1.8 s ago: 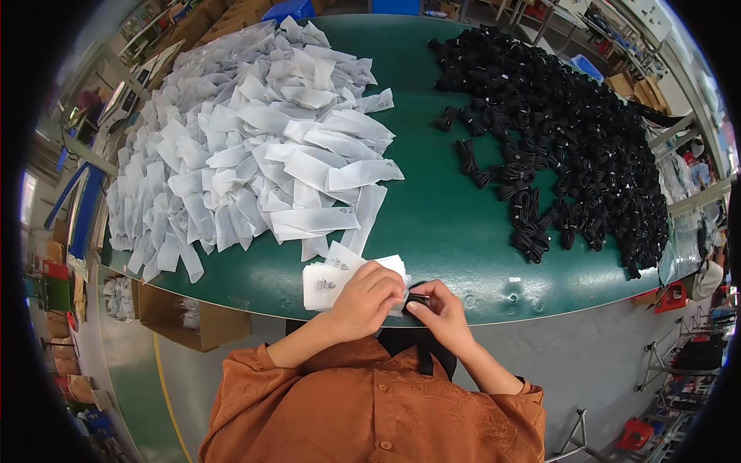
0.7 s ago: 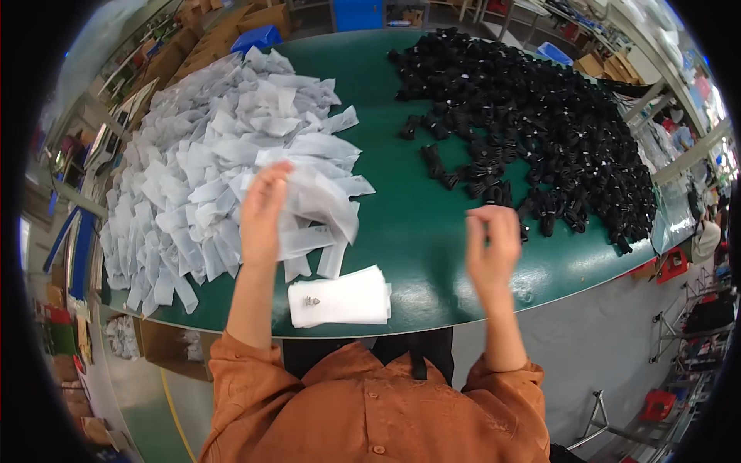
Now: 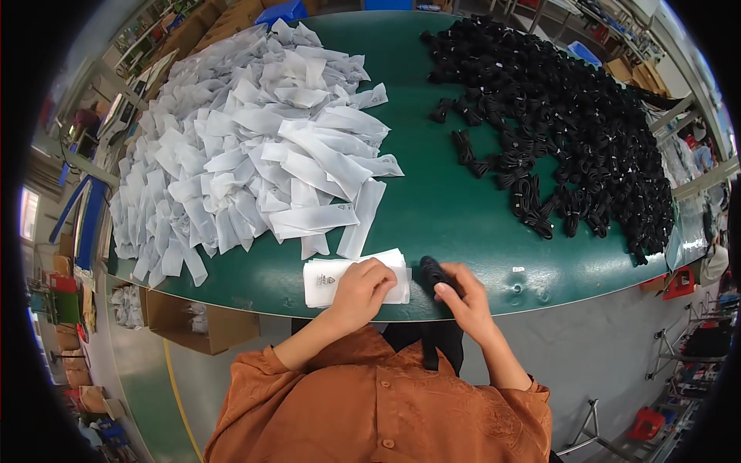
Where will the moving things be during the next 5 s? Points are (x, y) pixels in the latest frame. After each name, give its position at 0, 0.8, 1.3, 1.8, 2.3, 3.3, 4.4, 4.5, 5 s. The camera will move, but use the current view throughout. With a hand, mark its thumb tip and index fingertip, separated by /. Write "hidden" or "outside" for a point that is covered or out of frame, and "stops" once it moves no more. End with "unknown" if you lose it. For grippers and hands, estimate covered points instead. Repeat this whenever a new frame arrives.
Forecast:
coiled black cable: (438, 279) (418, 303) (422, 294) (378, 210) (336, 171) hidden hidden hidden hidden
coiled black cable: (535, 220) (535, 220) (535, 220) (535, 220) (534, 218) (440, 273) (416, 282) (420, 265) hidden
translucent white bag: (345, 281) (353, 273) (355, 268) (346, 254) (332, 207) (281, 152) stops
translucent white bag: hidden hidden hidden (362, 278) (362, 278) (343, 280) (369, 265) (376, 258) (342, 189)
left hand: (392, 285)/(390, 283) (393, 288)/(392, 286) (397, 289)/(393, 286) (360, 217)/(356, 220) (319, 169)/(318, 172) (394, 285)/(391, 279) (394, 275)/(388, 272) (396, 272)/(391, 268) (306, 169)/(311, 164)
right hand: (438, 285)/(440, 268) (426, 293)/(410, 300) (416, 304)/(432, 287) (464, 251)/(468, 240) (539, 232)/(547, 221) (449, 280)/(447, 265) (420, 290)/(428, 277) (418, 280)/(435, 267) (450, 199)/(451, 181)

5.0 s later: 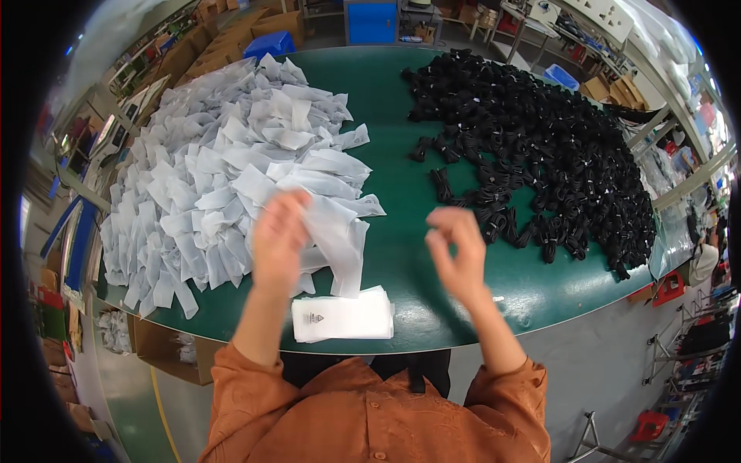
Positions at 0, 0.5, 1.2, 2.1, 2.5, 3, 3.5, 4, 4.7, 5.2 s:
coiled black cable: (445, 190) (447, 220) (417, 314) (406, 339) (405, 338) hidden hidden hidden hidden hidden
coiled black cable: hidden hidden (473, 216) (473, 216) (473, 216) (473, 216) (441, 257) (402, 326) (405, 334) (404, 326)
translucent white bag: (330, 229) (299, 181) (299, 181) (299, 181) (299, 181) hidden hidden hidden hidden hidden
translucent white bag: (342, 316) (342, 316) (333, 315) (340, 310) (348, 318) (299, 194) (296, 188) stops
left hand: (297, 212)/(301, 206) (382, 326)/(382, 312) (382, 318)/(379, 315) (378, 328)/(380, 325) (384, 319)/(382, 318) (275, 189)/(277, 180) (381, 325)/(378, 318) (372, 315)/(370, 312) (379, 326)/(377, 326) (378, 326)/(375, 323)
right hand: (432, 238)/(432, 221) (451, 236)/(451, 216) (424, 325)/(424, 305) (415, 330)/(398, 327) (403, 340)/(405, 321) (458, 233)/(465, 223) (443, 267)/(450, 254) (407, 335)/(406, 318) (404, 343)/(401, 328) (396, 337)/(402, 320)

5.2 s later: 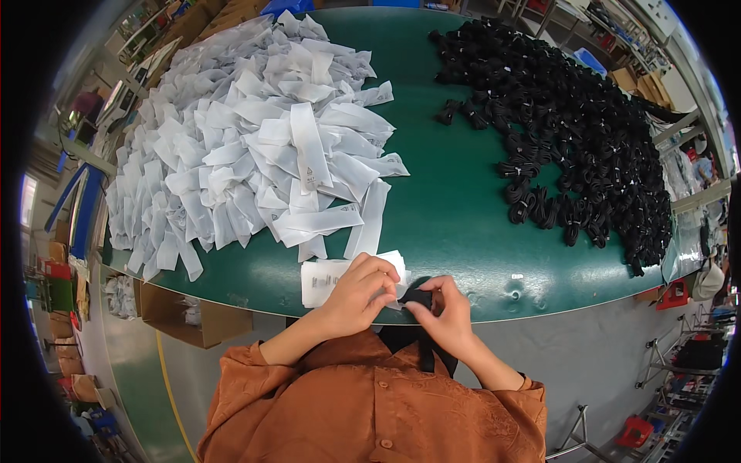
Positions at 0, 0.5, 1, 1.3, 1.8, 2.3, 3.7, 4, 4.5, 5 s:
coiled black cable: (417, 297) (415, 277) (354, 142) (319, 135) hidden hidden hidden hidden hidden hidden
coiled black cable: (520, 207) (520, 207) (520, 190) (486, 212) (459, 227) (425, 288) hidden hidden hidden hidden
coiled black cable: hidden hidden hidden (528, 209) (528, 209) (528, 209) (469, 243) (424, 295) (416, 301) (416, 302)
translucent white bag: (350, 284) (382, 279) (343, 171) (314, 153) (316, 127) stops
translucent white bag: hidden hidden (353, 282) (353, 282) (353, 282) (341, 282) (330, 181) stops
translucent white bag: hidden hidden hidden hidden hidden hidden (341, 284) (341, 283) (352, 276) (364, 273)
left hand: (390, 297)/(387, 293) (401, 263)/(395, 266) (324, 129)/(334, 132) (303, 108)/(312, 108) (277, 173)/(278, 157) (386, 284)/(383, 280) (391, 293)/(392, 284) (383, 285)/(382, 283) (393, 298)/(393, 296) (393, 290)/(392, 287)
right hand: (408, 309)/(415, 290) (410, 292)/(418, 270) (505, 191)/(514, 178) (491, 215)/(494, 199) (464, 237)/(468, 217) (427, 296)/(432, 272) (477, 257)/(486, 244) (432, 309)/(435, 294) (422, 298)/(424, 296) (411, 311)/(415, 303)

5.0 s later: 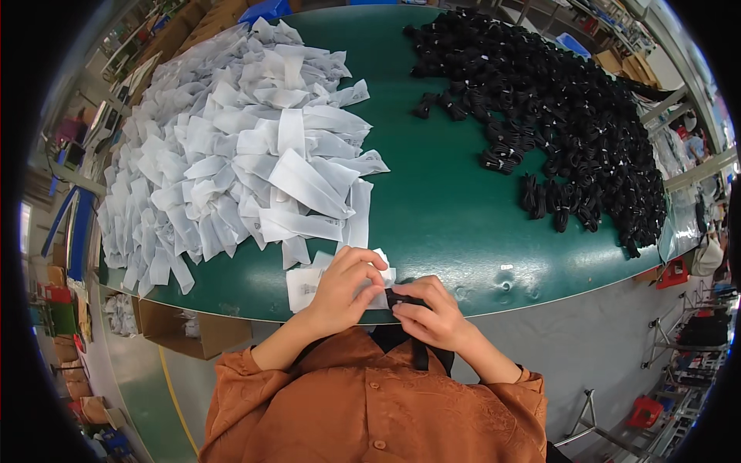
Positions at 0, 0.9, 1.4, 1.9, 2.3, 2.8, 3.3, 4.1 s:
coiled black cable: (527, 193) (471, 226) (406, 287) (404, 301) (405, 297) (321, 153) hidden hidden
coiled black cable: (498, 162) (498, 162) (498, 162) (498, 162) (498, 162) (498, 162) (475, 182) (417, 283)
translucent white bag: (345, 274) (342, 147) stops
translucent white bag: hidden (328, 285) (329, 286) (333, 282) (338, 283) (320, 193) (254, 123) (246, 141)
left hand: (378, 289)/(376, 286) (381, 295)/(379, 286) (373, 284)/(371, 283) (376, 294)/(376, 292) (378, 290)/(378, 287) (310, 157)/(316, 158) (227, 121)/(228, 110) (380, 286)/(378, 283)
right hand: (399, 309)/(401, 300) (474, 234)/(479, 216) (419, 296)/(414, 277) (408, 308)/(400, 291) (402, 308)/(402, 292) (486, 175)/(490, 167) (479, 191)/(484, 177) (423, 294)/(430, 274)

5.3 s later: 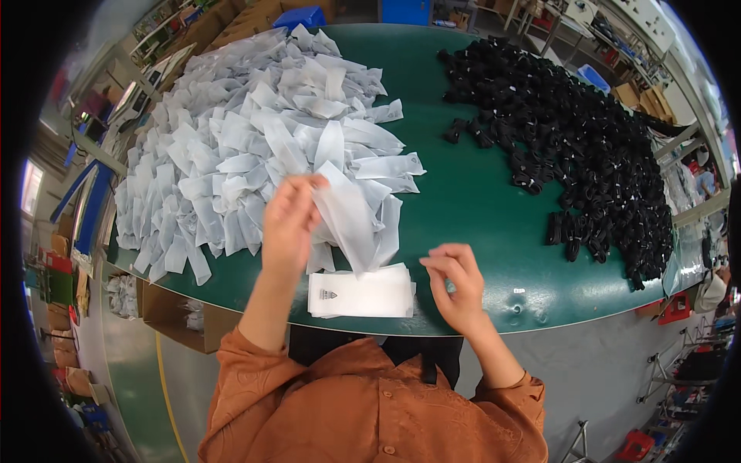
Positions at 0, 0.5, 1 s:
translucent white bag: (346, 216) (333, 162) hidden
translucent white bag: (387, 230) (399, 190) hidden
heap of filled white bags: (257, 157) (241, 155) (241, 150)
left hand: (312, 199)/(316, 198) (358, 238)/(363, 201) (304, 203)/(308, 181)
right hand: (429, 273)/(422, 264) (412, 180)/(417, 178) (328, 181)/(343, 147)

